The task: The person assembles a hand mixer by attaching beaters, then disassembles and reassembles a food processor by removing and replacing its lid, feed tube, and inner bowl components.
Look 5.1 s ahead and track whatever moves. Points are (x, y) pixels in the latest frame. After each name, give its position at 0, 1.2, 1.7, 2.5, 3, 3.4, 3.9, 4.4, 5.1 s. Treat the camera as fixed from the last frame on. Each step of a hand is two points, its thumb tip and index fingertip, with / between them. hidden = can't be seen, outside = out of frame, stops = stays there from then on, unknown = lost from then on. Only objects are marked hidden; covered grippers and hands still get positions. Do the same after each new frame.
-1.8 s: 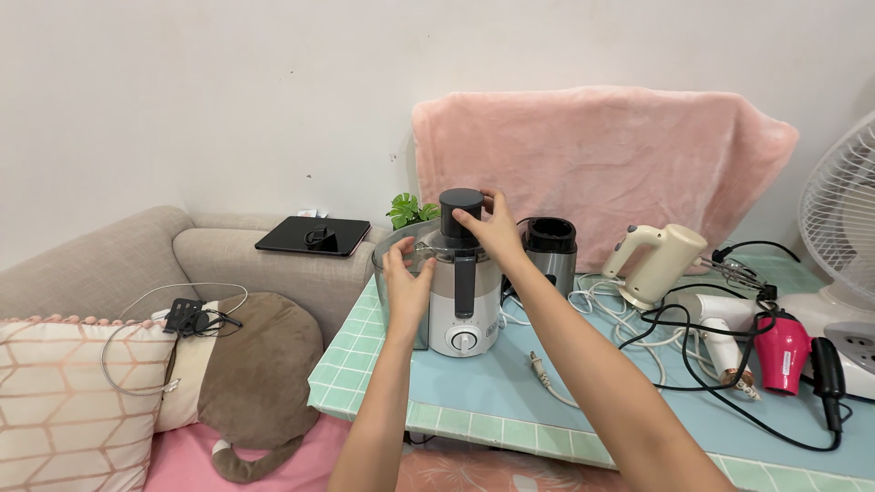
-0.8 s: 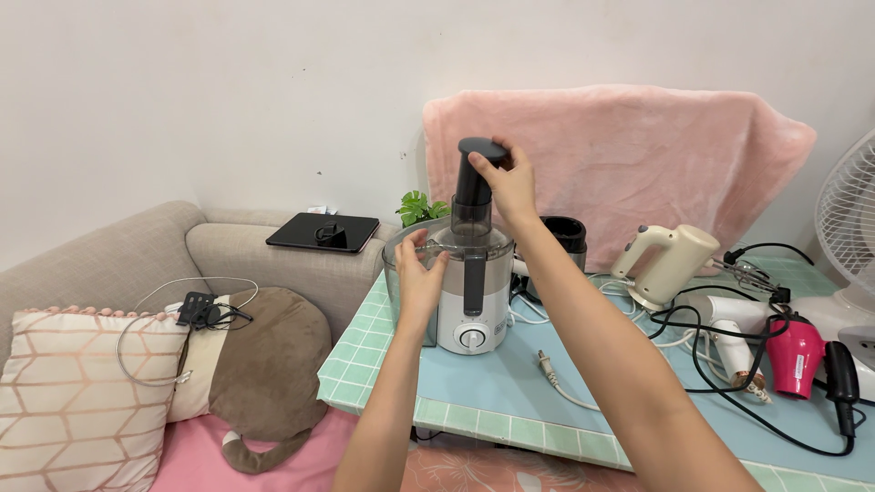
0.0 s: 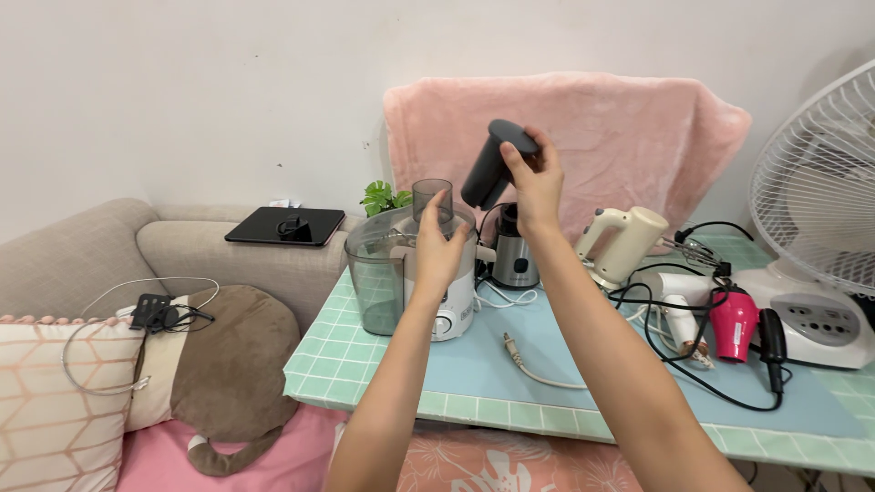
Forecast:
dark grey food pusher: (494, 164) (593, 317) (578, 328) stops
small white juicer spout: (485, 254) (485, 254) (485, 254) (485, 254) hidden hidden hidden hidden (525, 260)
left hand: (468, 227)/(444, 191) (587, 345)/(559, 305) (582, 338)/(547, 319) (539, 294)/(520, 259) (489, 278)/(493, 243) (475, 285)/(487, 249) (473, 286)/(486, 247) (472, 287)/(483, 249) (479, 289)/(487, 249)
right hand: (507, 147)/(525, 129) (595, 290)/(596, 287) (573, 313)/(584, 301) (530, 269)/(534, 256) (485, 254)/(482, 244) (484, 254)/(480, 247) (485, 256)/(479, 246) (483, 255)/(482, 242) (519, 264)/(513, 261)

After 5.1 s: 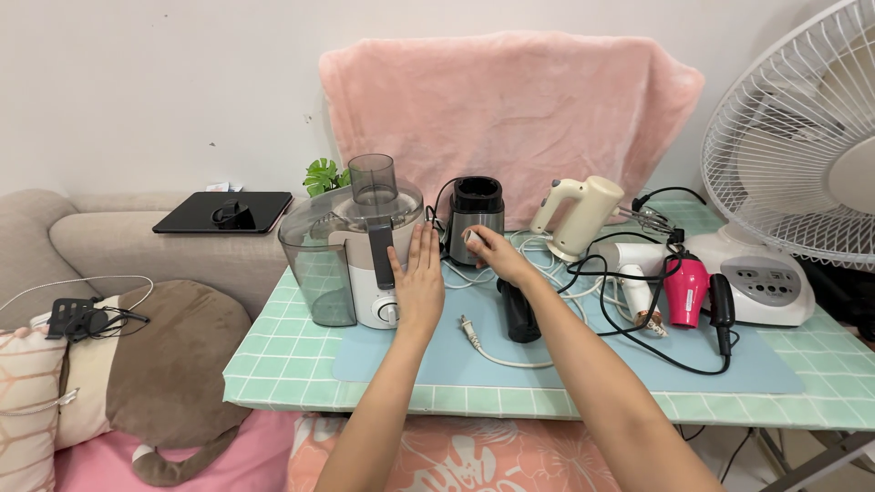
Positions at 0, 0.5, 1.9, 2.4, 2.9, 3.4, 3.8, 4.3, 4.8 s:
dark grey food pusher: (518, 312) (518, 312) (519, 305) (521, 320) (478, 333) stops
small white juicer spout: (472, 238) (496, 246) hidden hidden (565, 316) stops
left hand: (427, 271)/(431, 229) (459, 279)/(461, 239) (541, 346)/(537, 314) (515, 330)/(506, 293) (421, 282)/(401, 247) (363, 259)/(371, 220) (362, 258)/(369, 219) (370, 258)/(381, 224) (369, 254)/(376, 222)
right hand: (468, 242)/(462, 238) (490, 248)/(486, 243) (543, 319)/(550, 303) (545, 313)/(553, 297) (462, 294)/(465, 280) (400, 291)/(392, 294) stops

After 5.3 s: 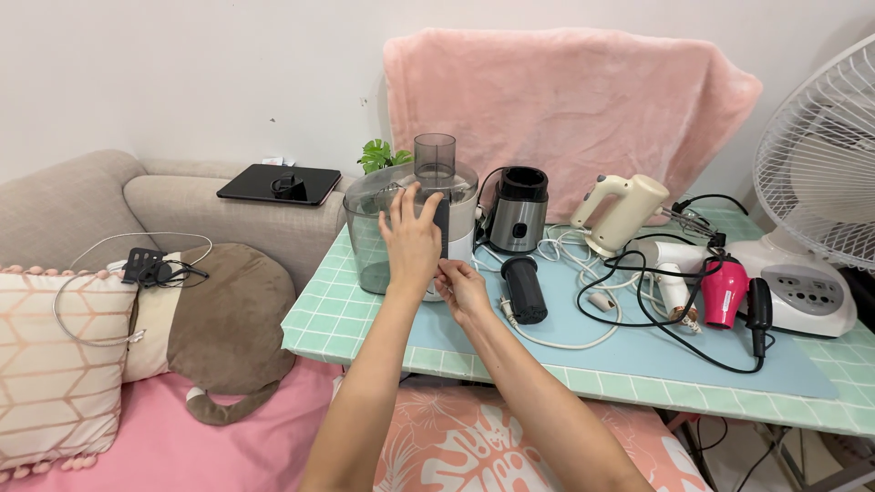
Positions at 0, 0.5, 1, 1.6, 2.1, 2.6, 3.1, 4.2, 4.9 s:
dark grey locking latch: (442, 224) (443, 222) (441, 221) (438, 233) (442, 281) stops
left hand: (429, 227)/(437, 196) (433, 228)/(441, 193) (432, 221)/(434, 188) (444, 225)/(432, 217) (452, 284)/(445, 274) (469, 315)/(460, 277) (448, 204)/(437, 188) (438, 182)/(417, 161) (439, 183)/(419, 162)
right hand: (445, 261)/(440, 265) (443, 258)/(439, 262) (444, 254)/(440, 254) (446, 264)/(437, 268) (482, 248)/(474, 255) (500, 229)/(492, 234) (495, 183)/(489, 186) (438, 171)/(429, 187) (439, 172)/(428, 187)

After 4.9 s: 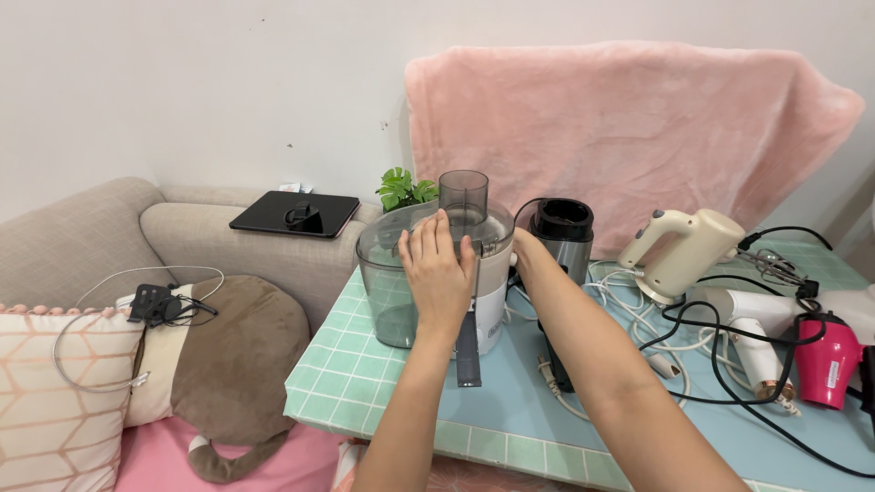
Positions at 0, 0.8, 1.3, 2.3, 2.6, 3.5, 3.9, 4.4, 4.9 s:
clear juicer lid with feed tube: (453, 220) (453, 220) (453, 220) (451, 220) (450, 220) (437, 227) (435, 228) (468, 199) (605, 247)
left hand: (466, 239)/(440, 212) (464, 238)/(438, 212) (473, 220)/(436, 203) (470, 217)/(447, 201) (468, 216)/(443, 200) (366, 231)/(353, 223) (365, 236)/(356, 227) (388, 212)/(368, 195) (523, 239)/(488, 214)
right hand: (464, 210)/(451, 227) (465, 210)/(451, 227) (473, 214)/(460, 231) (467, 201)/(454, 219) (485, 184)/(473, 205) (456, 211)/(464, 186) (440, 221)/(466, 192) (481, 191)/(506, 155) (632, 236)/(654, 201)

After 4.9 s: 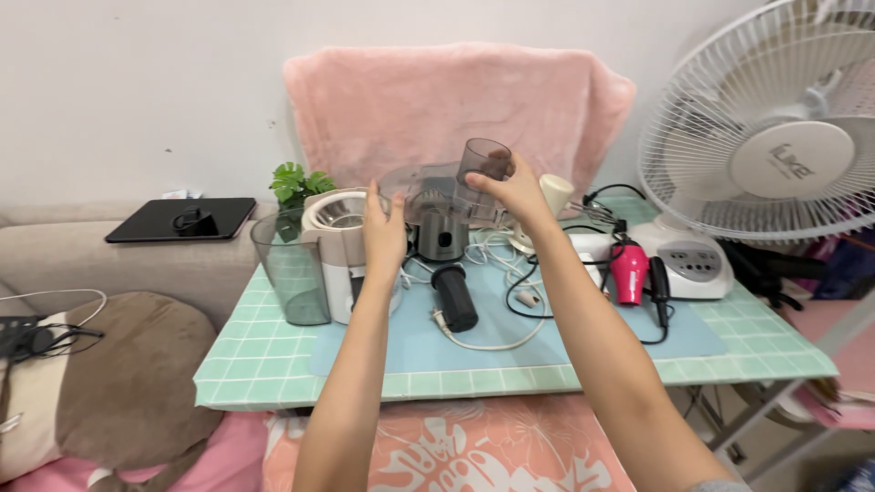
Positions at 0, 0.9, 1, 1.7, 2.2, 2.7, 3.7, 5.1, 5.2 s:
clear juicer lid with feed tube: (457, 191) (512, 267) (512, 269) (508, 271) (511, 272) (502, 257) stops
white-rimmed mesh filter basket: (342, 213) (342, 213) (342, 213) (342, 213) (342, 213) (342, 213) (357, 209) (361, 202) (361, 201)
left hand: (399, 195)/(372, 180) (470, 261)/(448, 248) (470, 263)/(449, 250) (471, 264)/(444, 249) (473, 266)/(446, 250) (439, 237)/(430, 222) (318, 192)/(317, 193) (328, 202)/(316, 193) (326, 199)/(315, 192)
right hand: (471, 180)/(489, 156) (525, 259)/(543, 238) (525, 262)/(544, 240) (517, 268)/(543, 240) (534, 256)/(565, 234) (512, 226)/(530, 207) (387, 200)/(395, 198) stops

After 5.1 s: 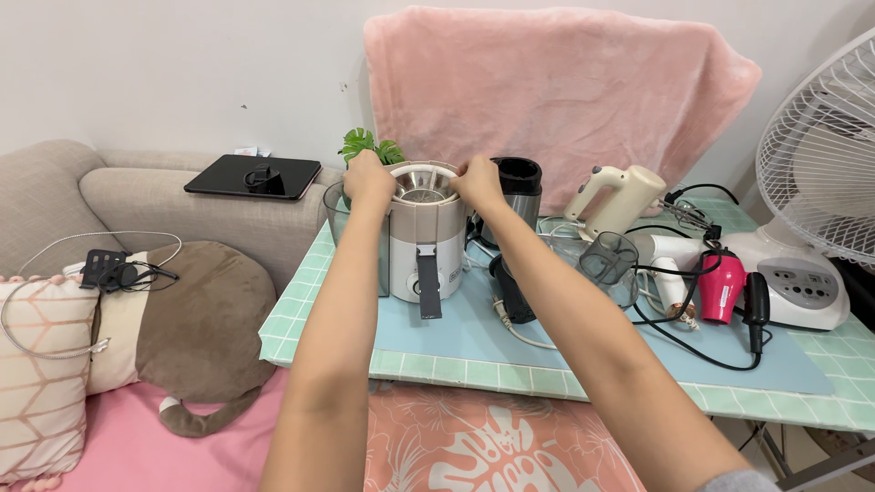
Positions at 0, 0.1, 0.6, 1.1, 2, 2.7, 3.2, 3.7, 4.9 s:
white-rimmed mesh filter basket: (422, 184) (423, 183) (422, 184) (420, 184) (417, 184) (417, 175) (449, 159) (536, 173) (716, 288)
left hand: (389, 181)/(377, 171) (387, 177)/(376, 169) (382, 172)/(378, 166) (391, 173)/(376, 165) (387, 168)/(374, 162) (386, 177)/(378, 174) (414, 150)/(408, 148) (495, 162)/(493, 158) (680, 269)/(684, 253)
right hand: (455, 183)/(459, 179) (455, 181)/(457, 178) (451, 184)/(458, 179) (450, 184)/(461, 176) (444, 183)/(459, 176) (448, 161)/(452, 154) (485, 149)/(483, 143) (579, 162)/(574, 153) (768, 279)/(760, 272)

